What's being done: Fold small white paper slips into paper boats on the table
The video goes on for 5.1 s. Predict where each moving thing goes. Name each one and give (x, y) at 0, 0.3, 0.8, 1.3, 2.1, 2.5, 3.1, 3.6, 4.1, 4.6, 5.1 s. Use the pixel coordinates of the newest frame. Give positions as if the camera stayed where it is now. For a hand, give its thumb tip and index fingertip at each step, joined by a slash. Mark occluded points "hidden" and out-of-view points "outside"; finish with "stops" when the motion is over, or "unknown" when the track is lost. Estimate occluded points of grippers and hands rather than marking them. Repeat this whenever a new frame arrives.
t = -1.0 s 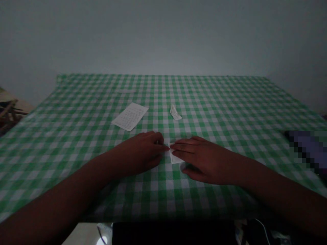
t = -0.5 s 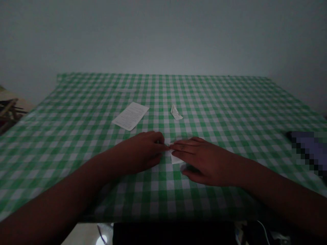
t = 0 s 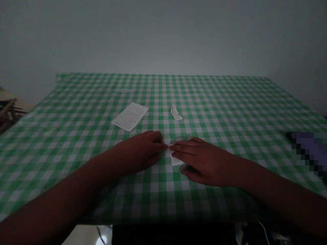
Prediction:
right hand: (183, 171)/(171, 157) (183, 167)/(172, 158) (183, 169)/(172, 158) (183, 169)/(170, 158) (181, 164)/(169, 157) stops

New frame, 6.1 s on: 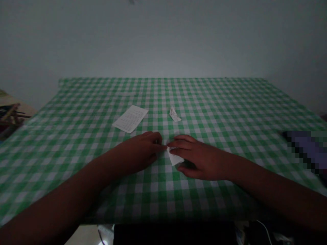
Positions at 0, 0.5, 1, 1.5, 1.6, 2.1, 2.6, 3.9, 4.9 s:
left hand: (156, 154)/(166, 154) (157, 156)/(165, 155) (169, 158)/(168, 154) (171, 159)/(168, 153) stops
right hand: (181, 169)/(168, 156) (179, 157)/(174, 156) (179, 162)/(173, 153) (181, 162)/(173, 154) (183, 161)/(174, 155) (183, 163)/(173, 154) (183, 164)/(173, 155) (183, 165)/(173, 154) (183, 148)/(179, 148)

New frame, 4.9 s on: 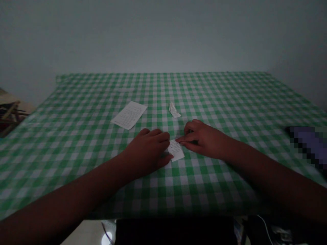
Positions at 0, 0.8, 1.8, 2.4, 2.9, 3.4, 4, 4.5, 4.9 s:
left hand: (171, 157)/(167, 150) (171, 156)/(171, 151) (170, 149)/(174, 149) (170, 149)/(173, 149) (173, 152)/(174, 150) (175, 154)/(175, 149) (175, 154)/(174, 150) (172, 152)/(177, 147) (172, 157)/(176, 154)
right hand: (182, 145)/(178, 144) (182, 146)/(177, 146) (179, 145)/(175, 145) (182, 151)/(184, 155) (183, 148)/(182, 149) (179, 139)/(180, 142) (179, 139)/(181, 143) (179, 134)/(180, 138) (182, 153)/(183, 153)

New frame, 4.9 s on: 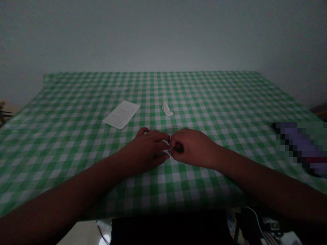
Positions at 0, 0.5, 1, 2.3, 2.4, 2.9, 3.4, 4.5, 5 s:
right hand: (174, 151)/(176, 151) (175, 145)/(177, 146) (173, 152)/(174, 155) (172, 158)/(173, 159) (173, 158)/(173, 159) (173, 159)/(173, 162) stops

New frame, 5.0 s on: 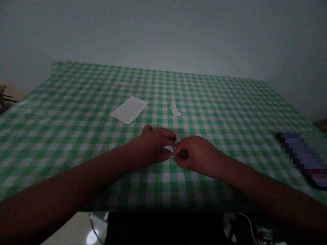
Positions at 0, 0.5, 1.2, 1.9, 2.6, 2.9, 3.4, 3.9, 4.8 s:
right hand: (178, 158)/(177, 160) (181, 145)/(183, 147) (179, 153)/(179, 154) (180, 146)/(182, 147) (180, 143)/(182, 144) (181, 145)/(181, 146) (182, 144)/(183, 146) (181, 143)/(182, 145) (178, 147)/(181, 149)

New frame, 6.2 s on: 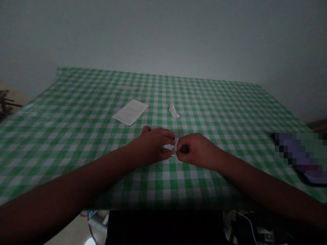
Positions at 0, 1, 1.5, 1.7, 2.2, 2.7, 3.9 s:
right hand: (179, 155)/(178, 156) (178, 155)/(178, 156) (178, 151)/(181, 153) (178, 151)/(181, 153) (181, 140)/(182, 142) (180, 151)/(183, 154) (183, 156)/(176, 153)

